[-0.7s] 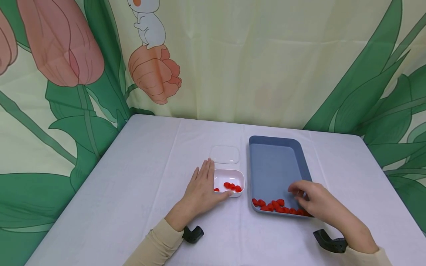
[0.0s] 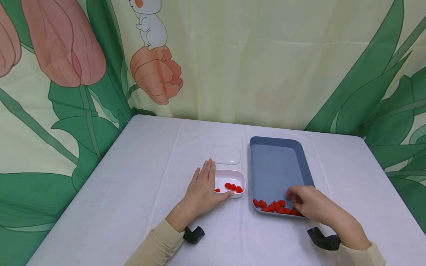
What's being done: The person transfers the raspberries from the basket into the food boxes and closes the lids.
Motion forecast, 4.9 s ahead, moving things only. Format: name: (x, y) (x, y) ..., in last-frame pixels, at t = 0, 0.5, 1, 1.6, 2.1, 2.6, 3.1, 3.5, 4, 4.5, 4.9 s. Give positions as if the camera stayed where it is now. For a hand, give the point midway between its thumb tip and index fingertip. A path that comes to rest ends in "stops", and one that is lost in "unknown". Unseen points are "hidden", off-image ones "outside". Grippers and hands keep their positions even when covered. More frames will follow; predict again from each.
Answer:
red raspberry: hidden hidden hidden (275, 192) (275, 195) (276, 194) (275, 194) (275, 193) (272, 185) (265, 179) (257, 177)
red raspberry: hidden hidden (282, 203) (270, 191) (263, 189) (260, 190) stops
right hand: (293, 204) (293, 207) (289, 207) (270, 194) (273, 190) (282, 192) (277, 194) (277, 194) (274, 185) (268, 179) (258, 177)

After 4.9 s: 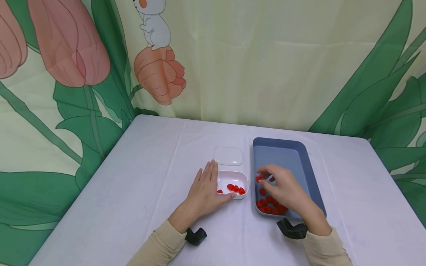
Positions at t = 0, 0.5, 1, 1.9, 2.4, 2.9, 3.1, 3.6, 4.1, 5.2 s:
red raspberry: (260, 179) (244, 178) (233, 180) (223, 188) stops
right hand: (261, 179) (246, 179) (234, 180) (235, 180) (248, 176) (261, 178) (267, 180) (274, 181) (281, 184) (286, 198)

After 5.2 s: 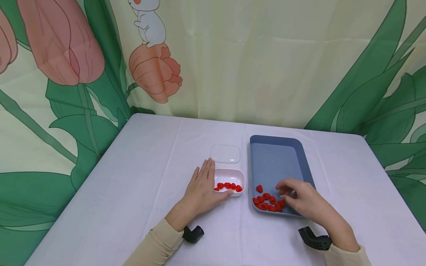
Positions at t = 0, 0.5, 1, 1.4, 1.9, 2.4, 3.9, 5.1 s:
red raspberry: (282, 203) (282, 203) (281, 202) (282, 197) (280, 191) (276, 184) (256, 178) (236, 177)
right hand: (282, 195) (280, 202) (280, 203) (281, 198) (281, 191) (277, 185) (257, 180) (234, 178)

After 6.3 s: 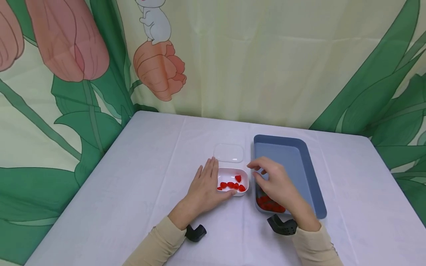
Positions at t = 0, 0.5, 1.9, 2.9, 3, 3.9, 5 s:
right hand: (253, 172) (266, 174) (281, 189) (278, 199) (278, 200) (280, 203) (281, 202)

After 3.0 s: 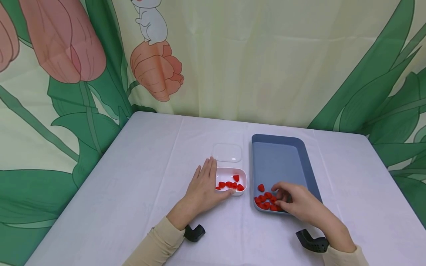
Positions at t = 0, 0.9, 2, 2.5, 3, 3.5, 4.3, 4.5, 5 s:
red raspberry: (280, 208) (280, 207) (280, 207) (280, 206) (279, 204) (281, 195) (273, 184) (271, 181) (262, 178)
right hand: (276, 199) (278, 202) (279, 201) (279, 202) (280, 200) (282, 192) (274, 182) (272, 180) (263, 176)

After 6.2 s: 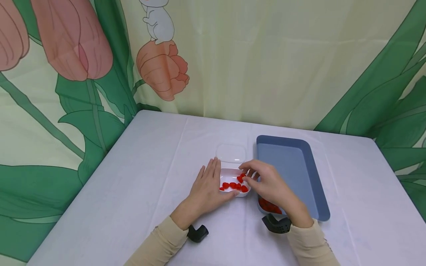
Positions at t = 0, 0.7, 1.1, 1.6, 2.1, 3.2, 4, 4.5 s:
red raspberry: (243, 176) (233, 176) (233, 176) (229, 177) stops
right hand: (244, 175) (234, 176) (233, 177) (235, 176) (246, 175) (271, 178) (280, 184) (281, 189)

